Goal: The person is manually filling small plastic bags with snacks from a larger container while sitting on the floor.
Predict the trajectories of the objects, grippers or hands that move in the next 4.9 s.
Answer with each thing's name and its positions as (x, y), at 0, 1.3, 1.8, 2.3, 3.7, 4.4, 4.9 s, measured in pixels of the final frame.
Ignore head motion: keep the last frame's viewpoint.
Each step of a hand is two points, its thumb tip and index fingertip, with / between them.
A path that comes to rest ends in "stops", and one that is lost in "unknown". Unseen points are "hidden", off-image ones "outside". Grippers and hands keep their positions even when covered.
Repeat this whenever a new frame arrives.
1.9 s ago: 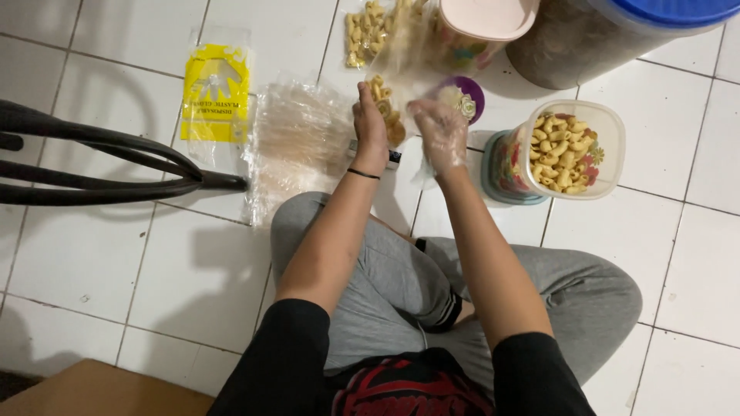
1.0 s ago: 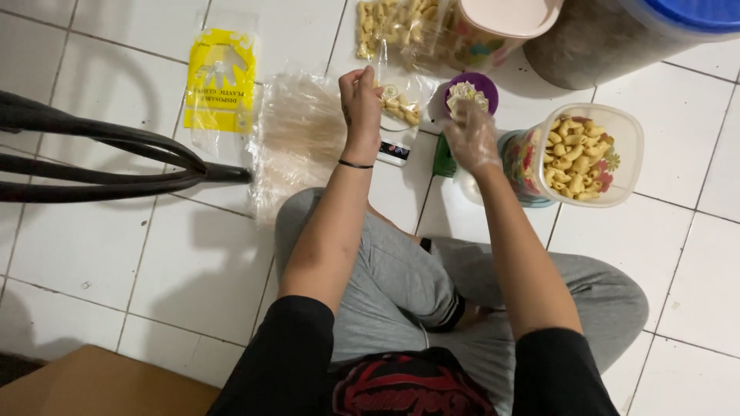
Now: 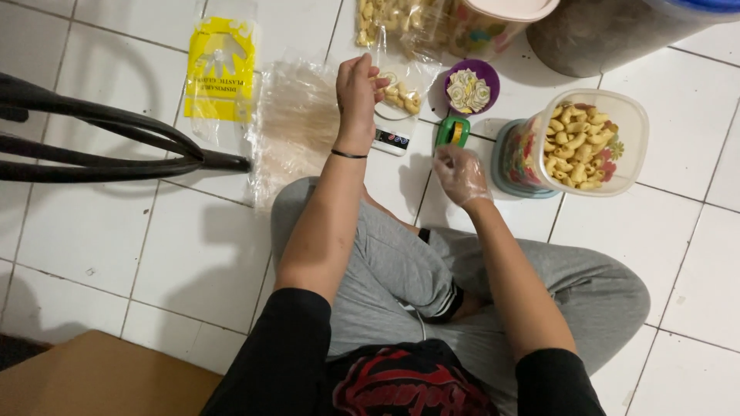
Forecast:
clear plastic bag of snacks: (401, 81) (547, 141) (571, 157) (577, 165) (565, 181) (560, 161) (533, 164)
left hand: (364, 60)/(371, 59) (517, 151)/(509, 151) (558, 183)/(544, 146) (557, 161)/(548, 159) (542, 186)/(569, 165) (548, 155)/(553, 152) (506, 159)/(508, 156)
right hand: (437, 163)/(438, 157) (556, 181)/(565, 162) (584, 192)/(574, 193) (593, 199)/(588, 197) (590, 190)/(584, 187) (582, 194)/(577, 175) (547, 188)/(564, 181)

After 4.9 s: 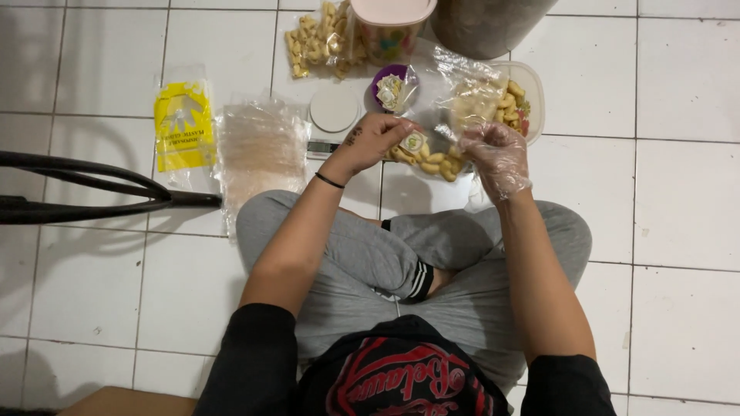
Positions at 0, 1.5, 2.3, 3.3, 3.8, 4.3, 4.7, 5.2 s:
clear plastic bag of snacks: (439, 125) (341, 102) (342, 93) (356, 85) (399, 114) (414, 156) (391, 128) (397, 126)
left hand: (413, 125)/(419, 125) (307, 87)/(309, 89) (310, 89)/(312, 91) (318, 91)/(316, 93) (368, 129)/(369, 131) (396, 168)/(394, 169) (371, 133)/(369, 134) (370, 125)/(369, 126)
right hand: (458, 143)/(472, 134) (370, 84)/(378, 72) (377, 83)/(387, 75) (369, 77)/(372, 74) (429, 98)/(442, 98) (445, 139)/(451, 139) (460, 145)/(467, 134) (459, 126)/(463, 118)

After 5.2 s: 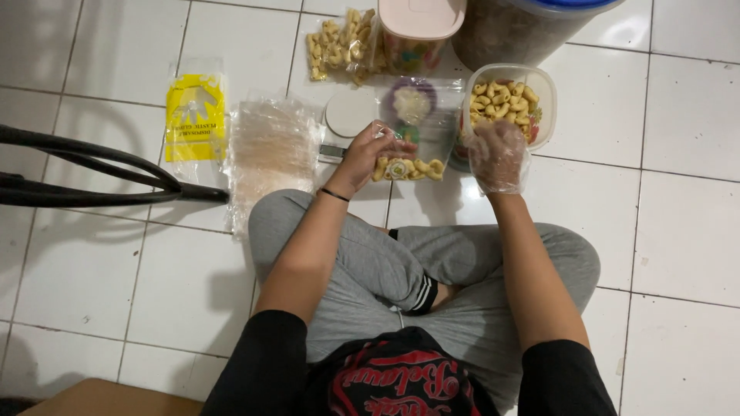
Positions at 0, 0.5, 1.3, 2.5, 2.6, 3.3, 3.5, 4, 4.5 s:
clear plastic bag of snacks: (416, 136) (431, 160) (427, 161) (434, 159) (432, 163) (431, 166) (427, 169) stops
left hand: (390, 134)/(389, 134) (415, 158)/(424, 148) (395, 127)/(403, 132) (415, 162)/(420, 152) (409, 153)/(416, 148) (407, 148)/(417, 141) (404, 150)/(417, 145) (409, 150)/(414, 149) (408, 157)/(412, 147)
right hand: (475, 141)/(479, 134) (451, 160)/(450, 158) (444, 164)/(443, 167) (464, 155)/(465, 158) (457, 158)/(458, 160) (457, 163)/(457, 152) (463, 164)/(460, 151) (467, 158)/(454, 155) (448, 167)/(452, 152)

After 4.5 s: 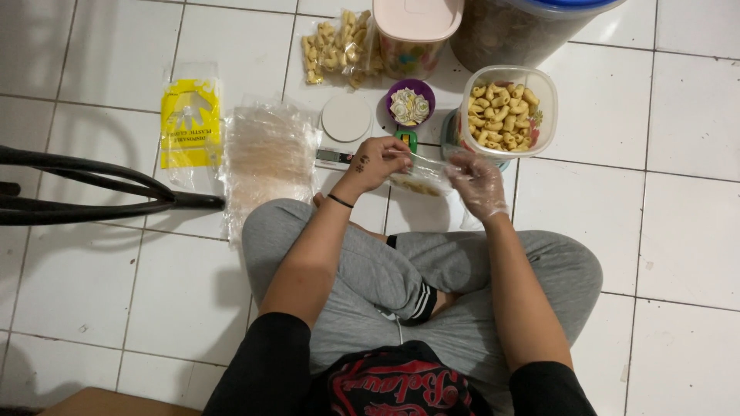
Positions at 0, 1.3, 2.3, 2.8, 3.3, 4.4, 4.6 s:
right hand: (447, 171)/(451, 155) (465, 165)/(460, 152) (465, 162)/(460, 154) (455, 168)/(460, 154) (440, 180)/(442, 169) (452, 167)/(451, 161) (459, 168)/(456, 158)

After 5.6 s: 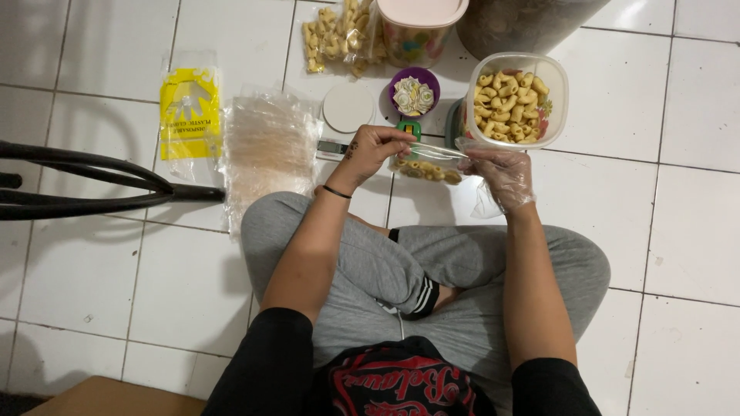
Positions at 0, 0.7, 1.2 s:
clear plastic bag of snacks: (431, 162) (423, 176) (425, 176)
left hand: (406, 145)/(413, 137) (408, 159)/(409, 151) (401, 155)/(393, 151)
right hand: (473, 160)/(469, 152) (446, 171)/(445, 165) (450, 177)/(446, 170)

